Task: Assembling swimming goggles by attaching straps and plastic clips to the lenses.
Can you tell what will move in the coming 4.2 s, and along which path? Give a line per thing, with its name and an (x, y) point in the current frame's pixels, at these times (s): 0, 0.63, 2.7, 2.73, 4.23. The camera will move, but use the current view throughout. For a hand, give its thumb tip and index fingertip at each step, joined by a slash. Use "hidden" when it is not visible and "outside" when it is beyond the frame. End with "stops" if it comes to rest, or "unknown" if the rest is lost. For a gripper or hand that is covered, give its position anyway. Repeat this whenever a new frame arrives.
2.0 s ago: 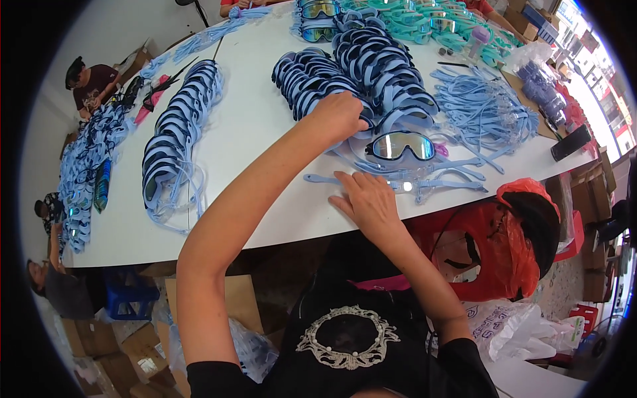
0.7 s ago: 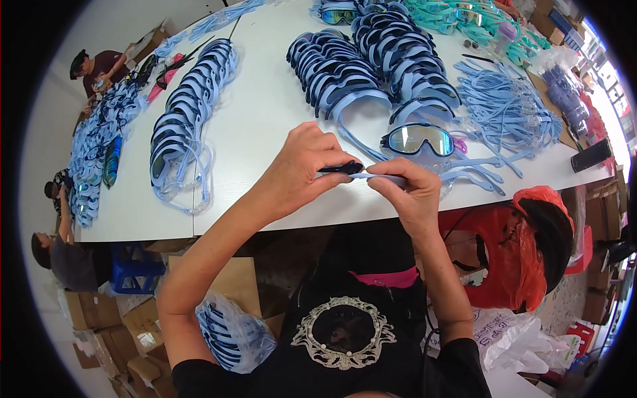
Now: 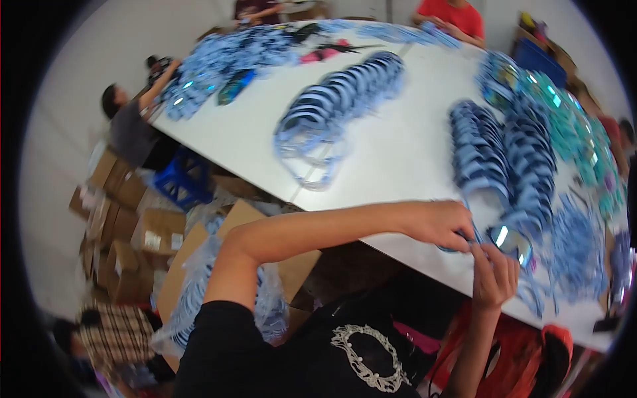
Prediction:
blue mirrored swimming goggles: (453, 244) (449, 237) (388, 192) (393, 195) (458, 237)
light blue strap with clips: (478, 247) (505, 264) (510, 250) (510, 250) (500, 254)
left hand: (462, 252)/(456, 246) (447, 247)/(449, 239) (372, 149)/(375, 155) (379, 155)/(381, 160) (457, 252)/(464, 240)
right hand: (478, 253)/(477, 245) (458, 219)/(461, 234) (554, 266)/(558, 252) (554, 262)/(558, 248) (480, 245)/(484, 247)

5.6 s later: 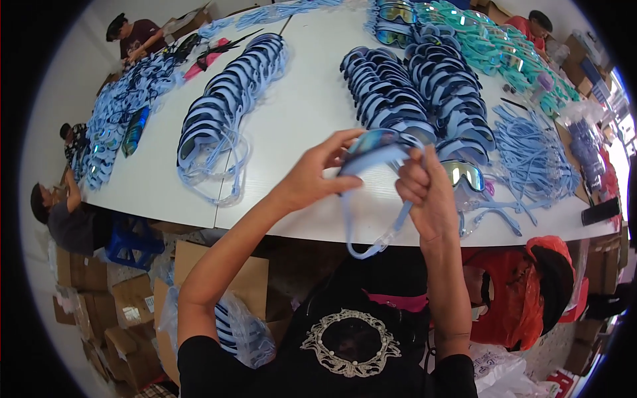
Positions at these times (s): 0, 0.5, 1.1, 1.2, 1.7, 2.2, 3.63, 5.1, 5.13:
blue mirrored swimming goggles: (376, 151) (292, 99) (297, 95) stops
blue mirrored swimming goggles: (463, 176) (463, 176) (473, 166) (473, 160) (347, 129) (344, 158) (378, 151) (364, 186) (363, 187)
light blue strap with clips: (376, 245) (295, 172) (280, 169) stops
light blue strap with clips: (418, 189) (418, 189) (418, 189) (418, 189) (392, 168) (396, 161) (412, 169) (388, 177) (387, 178)
left hand: (360, 181)/(364, 131) (281, 102)/(282, 80) (470, 180)/(478, 163) (468, 172)/(477, 152) (339, 118)/(339, 93) (357, 166)/(364, 147) (355, 132)/(365, 123) (375, 184)/(374, 181) (375, 187)/(373, 183)
right hand: (432, 144)/(413, 161) (460, 200)/(460, 187) (480, 188)/(479, 176) (480, 191)/(481, 178) (390, 170)/(394, 163) (394, 166)/(396, 165) (412, 164)/(400, 173) (394, 175)/(400, 175) (392, 177)/(400, 176)

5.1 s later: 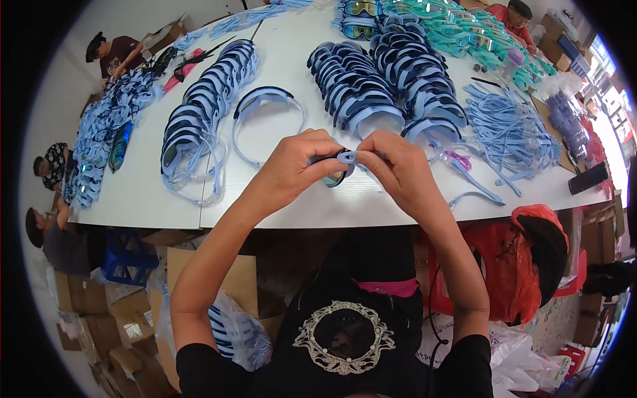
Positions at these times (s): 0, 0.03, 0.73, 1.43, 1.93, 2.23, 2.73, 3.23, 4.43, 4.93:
blue mirrored swimming goggles: (332, 169) (332, 170) (325, 176) (260, 142) (260, 104) stops
blue mirrored swimming goggles: (376, 113) (376, 113) (376, 113) (376, 113) (376, 113) (387, 115) (382, 132) (377, 138) (342, 147) (328, 107)
light blue strap with clips: (356, 159) (355, 160) (360, 156) (318, 193) (303, 170) stops
light blue strap with clips: hidden hidden hidden (396, 169) (396, 169) (370, 156) (372, 157) (407, 138) (374, 127) (373, 123)
left hand: (342, 166)/(343, 164) (343, 169)/(342, 167) (340, 163)/(338, 172) (272, 137)/(277, 104) (343, 93)/(351, 87) (385, 107)/(386, 102) (392, 135)/(388, 112) (376, 157)/(386, 132) (360, 149)/(355, 145) (304, 86)/(319, 85)
right hand: (359, 155)/(366, 155) (359, 157)/(367, 156) (357, 119)/(372, 138) (323, 144)/(317, 134) (383, 149)/(383, 143) (380, 161)/(385, 160) (373, 161)/(375, 156) (405, 137)/(402, 139) (359, 127)/(370, 138) (358, 123)/(353, 127)

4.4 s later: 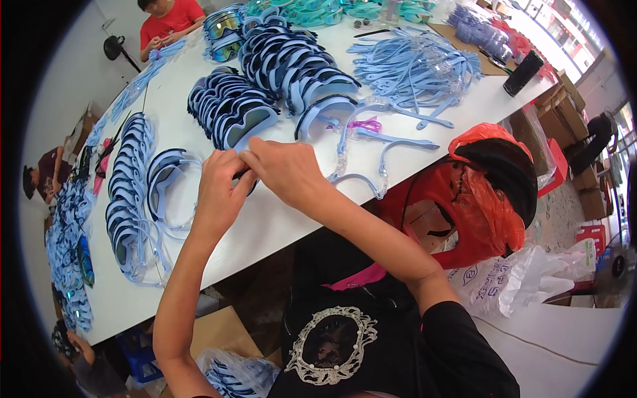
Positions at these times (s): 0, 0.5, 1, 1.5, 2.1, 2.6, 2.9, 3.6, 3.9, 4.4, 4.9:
blue mirrored swimming goggles: (242, 177) (206, 151) (129, 206) (154, 229) (235, 203) (237, 201) (220, 197) (178, 182) (166, 178) stops
blue mirrored swimming goggles: (251, 124) (251, 124) (251, 124) (251, 124) (251, 124) (251, 124) (251, 124) (251, 124) (254, 119) (269, 146) (264, 169)
light blue strap with clips: (245, 151) (221, 161) (254, 157) (227, 166) (233, 195) (245, 183) (218, 187) (184, 247) stops
left hand: (255, 171)/(252, 169) (180, 143)/(196, 131) (91, 201)/(99, 185) (115, 220)/(125, 215) (249, 199)/(246, 185) (239, 182)/(242, 186) (207, 182)/(210, 161) (179, 153)/(184, 142) (247, 122)/(251, 113) (274, 134)/(262, 127) (274, 176)/(273, 157)
right hand: (245, 152)/(262, 156) (229, 157)/(231, 160) (270, 161)/(254, 147) (325, 73)/(318, 79) (252, 182)/(269, 176) (234, 138)/(257, 150) (199, 113)/(219, 142) (313, 167)/(307, 155) (313, 182)/(312, 173) (312, 170)/(314, 164) (301, 163)/(305, 160)

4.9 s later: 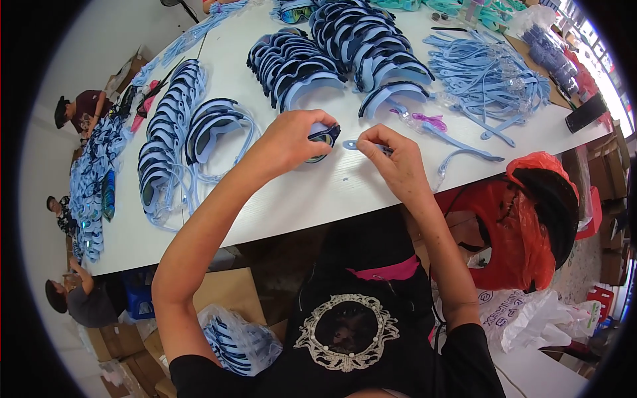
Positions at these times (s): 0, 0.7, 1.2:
blue mirrored swimming goggles: (320, 140) (307, 158) (288, 175)
light blue strap with clips: (440, 179) (417, 184) (403, 172)
left hand: (328, 149)/(330, 129) (316, 160)/(310, 157) (291, 167)/(289, 156)
right hand: (360, 143)/(363, 141) (325, 153)/(338, 153) (305, 138)/(311, 151)

